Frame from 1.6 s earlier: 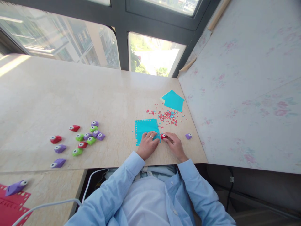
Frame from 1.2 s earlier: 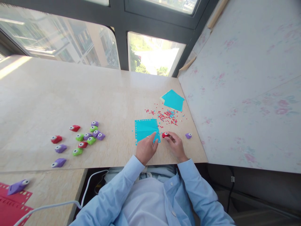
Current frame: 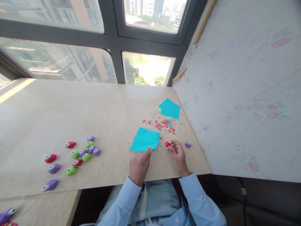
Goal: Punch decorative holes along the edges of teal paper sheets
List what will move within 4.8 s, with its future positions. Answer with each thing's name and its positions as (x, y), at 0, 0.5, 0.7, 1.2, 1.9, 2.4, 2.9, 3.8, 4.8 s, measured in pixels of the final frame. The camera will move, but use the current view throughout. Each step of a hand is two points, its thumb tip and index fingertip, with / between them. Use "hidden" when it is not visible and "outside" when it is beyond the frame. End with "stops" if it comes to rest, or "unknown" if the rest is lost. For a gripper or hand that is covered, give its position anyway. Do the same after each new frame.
red craft punch: (169, 144) (169, 143) (169, 143) (168, 145) (164, 148) (164, 147) (164, 148) (159, 152) (158, 151)
left hand: (149, 153)/(150, 149) (148, 156)/(142, 148) (149, 156)/(135, 147) (149, 153)/(132, 147) (157, 149)/(153, 148) (157, 149)/(154, 149) (161, 152)/(160, 153) (155, 158)/(155, 168) (151, 155)/(151, 146)
right hand: (171, 145)/(171, 140) (171, 146)/(172, 140) (170, 146)/(172, 140) (169, 148)/(172, 141) (165, 152)/(164, 145) (165, 151)/(164, 145) (165, 151)/(164, 145) (161, 155)/(158, 149) (161, 155)/(158, 149)

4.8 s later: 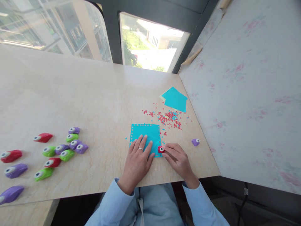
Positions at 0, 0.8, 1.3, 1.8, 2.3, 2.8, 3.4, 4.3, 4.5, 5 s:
red craft punch: (161, 149) (161, 150) (161, 150) (162, 150) (162, 150) (161, 149) (162, 149) (162, 149) (163, 149) (188, 139)
right hand: (165, 154)/(162, 147) (166, 153)/(166, 145) (163, 148)/(168, 150) (160, 150)/(167, 149) (159, 151)/(164, 149) (159, 152)/(168, 151) (164, 151)/(168, 152) (161, 150)/(161, 144) (164, 152)/(160, 148) (181, 148)/(180, 140)

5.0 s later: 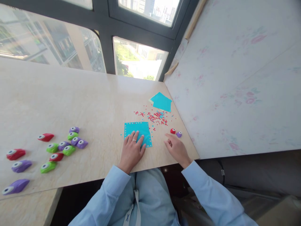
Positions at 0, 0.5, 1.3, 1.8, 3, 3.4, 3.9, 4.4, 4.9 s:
green craft punch: (48, 167) (48, 167) (48, 167) (55, 170) (115, 162) (115, 162) (118, 164) (118, 166) (114, 167)
left hand: (146, 144)/(145, 136) (121, 148)/(121, 141) (55, 171)/(47, 163) (62, 168)/(56, 166) (121, 163)/(116, 159) (120, 163)/(116, 158) (124, 165)/(119, 159) (123, 168)/(121, 161) (120, 167)/(119, 161)
right hand: (168, 139)/(167, 133) (163, 142)/(161, 142) (163, 145)/(162, 144) (163, 144)/(162, 144) (148, 169)/(144, 169) (142, 173)/(139, 171) (139, 181)/(134, 177) (138, 187)/(134, 182) (138, 191)/(133, 184)

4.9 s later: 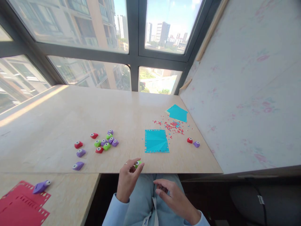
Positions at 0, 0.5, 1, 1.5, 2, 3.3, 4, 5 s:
green craft punch: (137, 164) (139, 161) (141, 156) (141, 155) (141, 154) (142, 153) (156, 159) (159, 160)
left hand: (143, 163)/(141, 160) (144, 160)/(142, 156) (145, 156)/(144, 152) (144, 156)/(142, 152) (144, 157)/(141, 152) (144, 156)/(140, 152) (158, 161)/(157, 156) (160, 161)/(159, 157)
right hand: (157, 189)/(152, 183) (163, 162)/(161, 150) (159, 164)/(154, 152) (161, 165)/(156, 156) (163, 165)/(158, 159) (163, 166)/(158, 159) (164, 163)/(162, 154) (166, 149)/(165, 153)

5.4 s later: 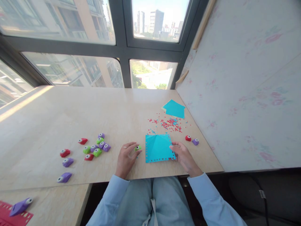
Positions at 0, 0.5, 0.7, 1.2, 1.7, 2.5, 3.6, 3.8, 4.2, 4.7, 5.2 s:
teal paper sheet with punched edges: (159, 148) (159, 149) (159, 150) (159, 152) (157, 152) (160, 151) (158, 152) (157, 151) (157, 151) (155, 153) (155, 152)
green craft punch: (138, 148) (141, 142) stops
left hand: (140, 149)/(139, 146) (142, 143)/(142, 139) (143, 144)/(142, 139) (141, 144)/(141, 140) (141, 144)/(141, 140) (139, 145)/(140, 141) (142, 145)/(142, 141) (143, 145)/(143, 141) unknown
right hand: (170, 146)/(171, 145) (166, 146)/(165, 148) (167, 147)/(165, 148) (166, 147)/(164, 146) (163, 146)/(161, 147) (164, 146)/(162, 147) (163, 147)/(164, 149) (162, 148)/(165, 150) (162, 149)/(162, 144) (161, 146)/(162, 148) (164, 145)/(164, 141)

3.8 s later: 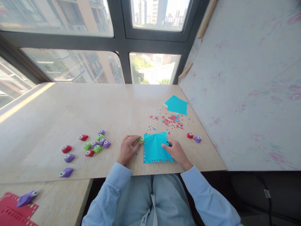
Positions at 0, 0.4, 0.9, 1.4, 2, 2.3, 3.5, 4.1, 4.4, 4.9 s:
right hand: (162, 144)/(165, 147) (162, 146)/(162, 141) (161, 143)/(162, 145) (165, 142)/(165, 137) stops

